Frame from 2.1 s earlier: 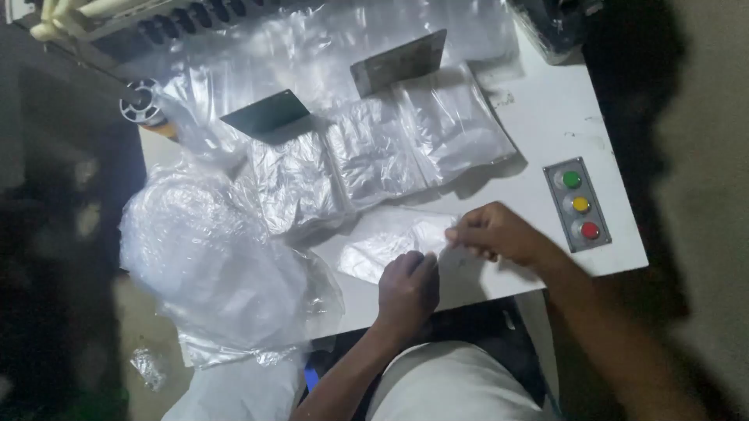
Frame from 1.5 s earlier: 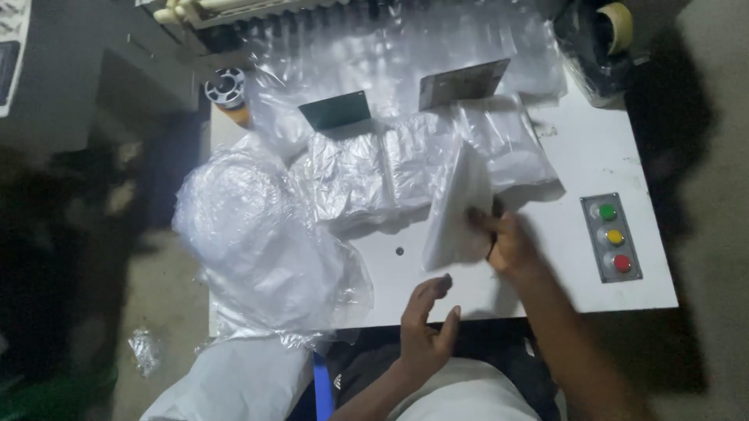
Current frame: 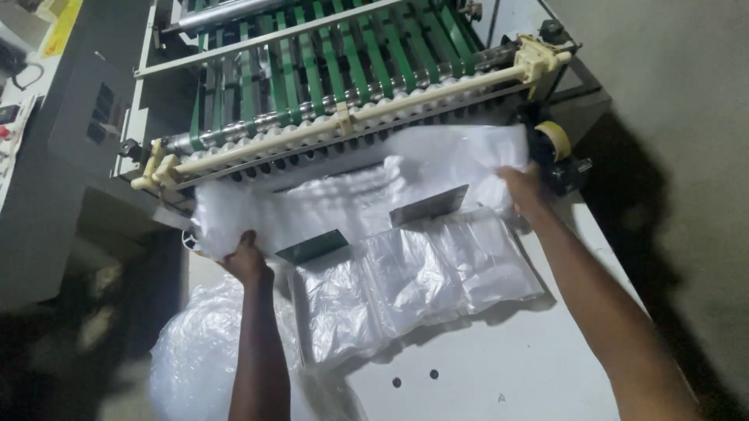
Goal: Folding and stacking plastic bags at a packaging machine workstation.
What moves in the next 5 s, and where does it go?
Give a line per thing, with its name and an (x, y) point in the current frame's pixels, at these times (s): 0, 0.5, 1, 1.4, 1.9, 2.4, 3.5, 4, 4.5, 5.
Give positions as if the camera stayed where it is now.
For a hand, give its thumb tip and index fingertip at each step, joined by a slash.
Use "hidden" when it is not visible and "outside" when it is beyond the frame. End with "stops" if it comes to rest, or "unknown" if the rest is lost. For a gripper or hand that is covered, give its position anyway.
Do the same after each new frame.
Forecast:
stack of clear plastic bags: (252, 213) (209, 346) (431, 345) (448, 389) (439, 395) outside (526, 384) (512, 419) (500, 406) (465, 414)
stack of clear plastic bags: (462, 158) (550, 231) (562, 262) stops
single clear wrapper bag: hidden hidden hidden hidden hidden hidden (404, 406) (496, 380) (433, 389) outside
left hand: (252, 219)/(230, 237) (232, 391)/(181, 379) (434, 416)/(410, 368) outside (391, 375)/(382, 354) outside outside/(447, 420) (414, 395)/(417, 398) (391, 419)/(390, 418) (415, 412)/(416, 414)
right hand: (493, 169)/(521, 164) (577, 301)/(546, 264) (463, 362)/(456, 331) (495, 411)/(496, 408) outside/(427, 397) outside/(448, 393) (532, 390)/(534, 369) (561, 419)/(556, 397) (509, 414)/(500, 383) (486, 414)/(480, 393)

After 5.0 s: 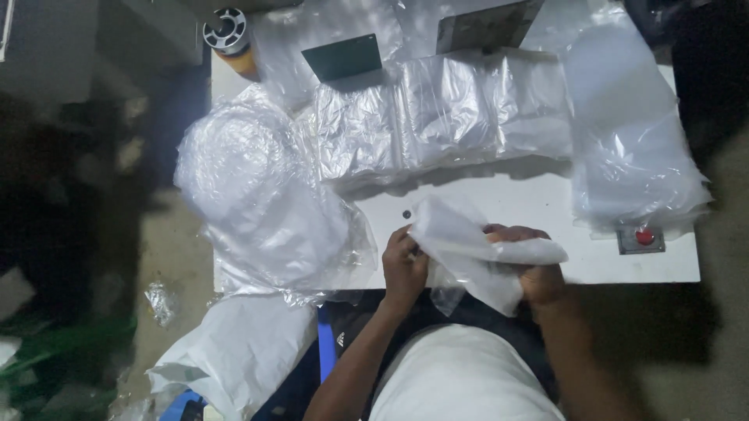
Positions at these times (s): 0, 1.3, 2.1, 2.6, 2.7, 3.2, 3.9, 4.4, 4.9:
stack of clear plastic bags: (474, 251) (441, 248) (440, 233) (444, 232) (447, 235) (436, 233) stops
stack of clear plastic bags: (630, 129) (630, 129) (630, 129) (630, 129) (633, 133) (747, 85) (481, 352) (453, 364) (450, 252)
single clear wrapper bag: (451, 267) (459, 251) (463, 233) (462, 232) (465, 236) (454, 232) stops
left hand: (425, 244)/(426, 244) (432, 231)/(439, 209) (424, 236)/(418, 204) (408, 258)/(407, 236) (404, 263)/(405, 243) (510, 246)/(458, 189) (443, 341)/(453, 347) (446, 335)/(490, 332) (416, 267)/(413, 255)
right hand: (496, 251)/(495, 235) (451, 205)/(423, 213) (419, 242)/(437, 195) (668, 93)/(673, 70) (631, 98)/(681, 85) (689, 149)/(741, 114) (479, 364)/(421, 321) (543, 398)/(452, 327) (484, 272)/(460, 243)

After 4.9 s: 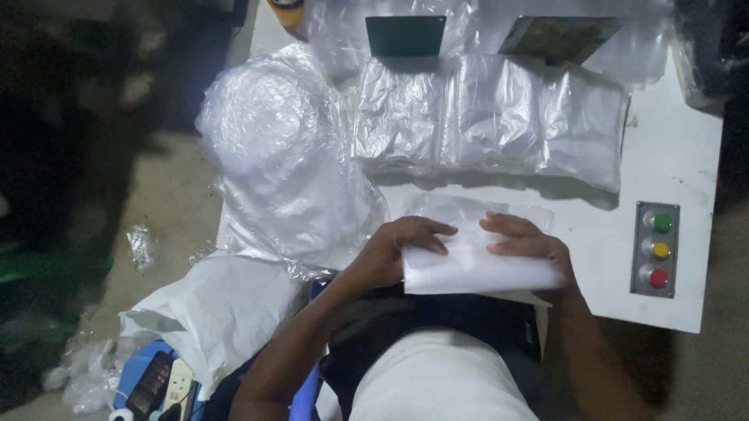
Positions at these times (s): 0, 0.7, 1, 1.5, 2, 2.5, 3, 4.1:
stack of clear plastic bags: (459, 216) (463, 241) (462, 243) (463, 238) (476, 273) (531, 257) (507, 275) (508, 260)
stack of clear plastic bags: (480, 257) (463, 240) (462, 242) (461, 239) (475, 273) (533, 257) (508, 275) (509, 260)
single clear wrapper bag: (480, 214) (480, 214) (501, 244) hidden hidden hidden hidden hidden
single clear wrapper bag: hidden hidden hidden hidden (330, 232) (427, 258) (512, 248) (506, 242)
left hand: (443, 265)/(444, 253) (458, 250)/(462, 211) (453, 241)/(427, 200) (445, 244)/(391, 197) (332, 228)/(318, 224) (412, 240)/(414, 248) (401, 229)/(435, 232) (460, 257)/(477, 248)
right hand: (512, 284)/(489, 250) (416, 254)/(435, 202) (510, 252)/(565, 228) (477, 254)/(488, 239) (492, 295)/(491, 271) (541, 266)/(551, 256) (512, 320)/(510, 285) (510, 266)/(507, 247)

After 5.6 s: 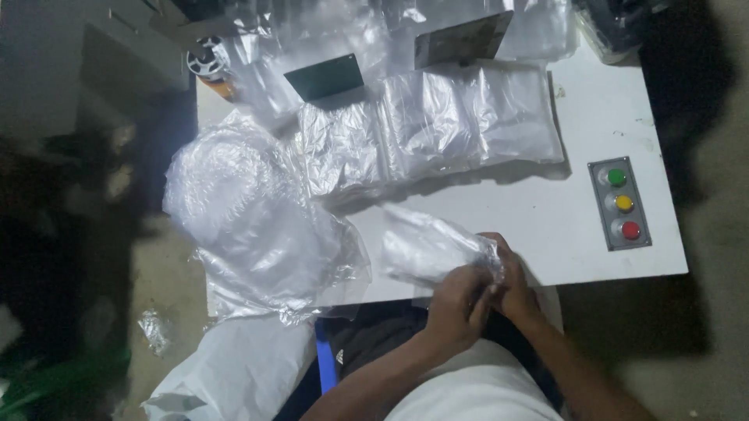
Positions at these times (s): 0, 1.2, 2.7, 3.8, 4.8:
stack of clear plastic bags: (435, 246) (444, 281) (399, 267) (422, 243) hidden
stack of clear plastic bags: (435, 246) (444, 281) (399, 267) (422, 243) hidden
stack of clear plastic bags: hidden hidden (306, 42) (306, 42) (267, 46)
stack of clear plastic bags: hidden hidden (494, 6) (494, 6) outside
single clear wrapper bag: (439, 246) (440, 267) (407, 263) (427, 243) hidden
left hand: (490, 287)/(492, 283) (421, 278)/(417, 260) (397, 271)/(392, 262) (460, 265)/(456, 257) (262, 119)/(266, 145)
right hand: (489, 249)/(474, 245) (439, 283)/(425, 273) (628, 47)/(627, 50) (461, 248)/(478, 268) (496, 57)/(542, 37)

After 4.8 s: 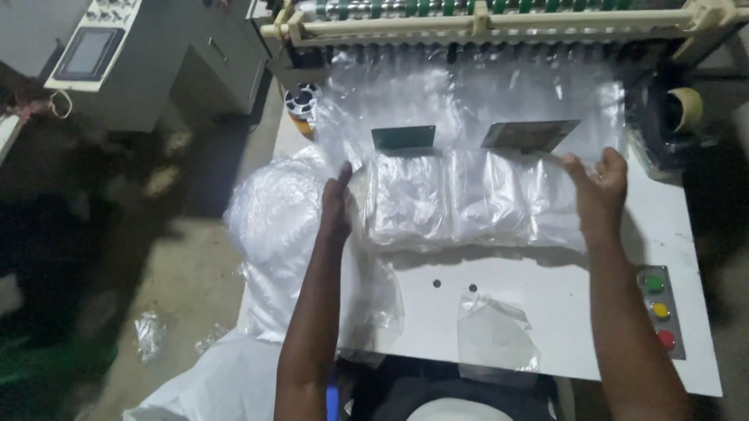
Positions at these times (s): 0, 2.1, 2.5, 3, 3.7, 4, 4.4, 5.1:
stack of clear plastic bags: (384, 111) (395, 327) (454, 324) (486, 324) (520, 329) (497, 308) (496, 314) (474, 344)
stack of clear plastic bags: (544, 105) (641, 236) stops
left hand: (348, 164)/(345, 186) (317, 399)/(311, 371) (401, 333)/(399, 312) (444, 276)/(458, 274) (475, 335)/(481, 319) (455, 323)/(450, 329) (457, 281)/(446, 275) (437, 317)/(428, 293)
right hand: (569, 157)/(609, 148) (535, 205)/(523, 183) (512, 310)/(509, 287) (538, 297)/(524, 294) (533, 352)/(510, 331) (524, 340)/(519, 345) (486, 351)/(479, 306) (492, 354)/(484, 335)

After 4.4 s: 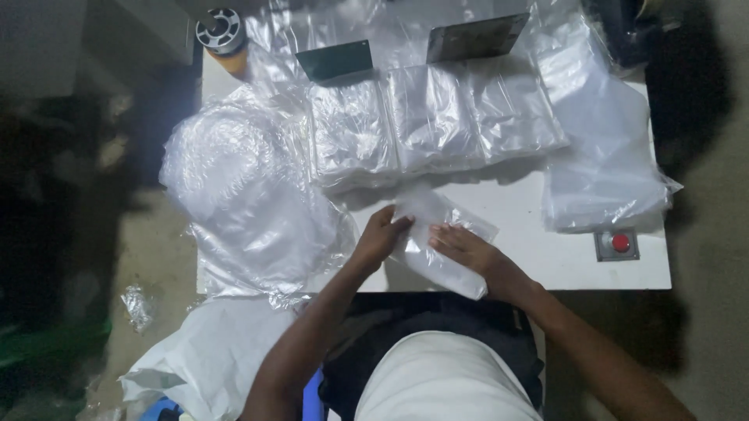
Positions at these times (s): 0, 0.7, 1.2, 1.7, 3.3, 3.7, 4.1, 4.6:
stack of clear plastic bags: (442, 243) (436, 273) (452, 278) (549, 261) (443, 245) (432, 230) (435, 252) (444, 242)
single clear wrapper bag: hidden hidden (278, 255) (440, 254) (439, 245) (438, 233) (443, 252) (462, 244)
left hand: (412, 217)/(404, 212) (392, 255)/(382, 232) (267, 246)/(270, 248) (395, 242)/(415, 238) (486, 280)/(490, 268) (483, 318)/(494, 307) (439, 254)/(423, 215) (413, 244)/(408, 212)
right hand: (446, 281)/(435, 239) (456, 283)/(447, 267) (466, 281)/(463, 261) (550, 279)/(558, 253) (465, 254)/(466, 236) (471, 211)/(449, 208) (488, 229)/(481, 221) (395, 257)/(411, 209)

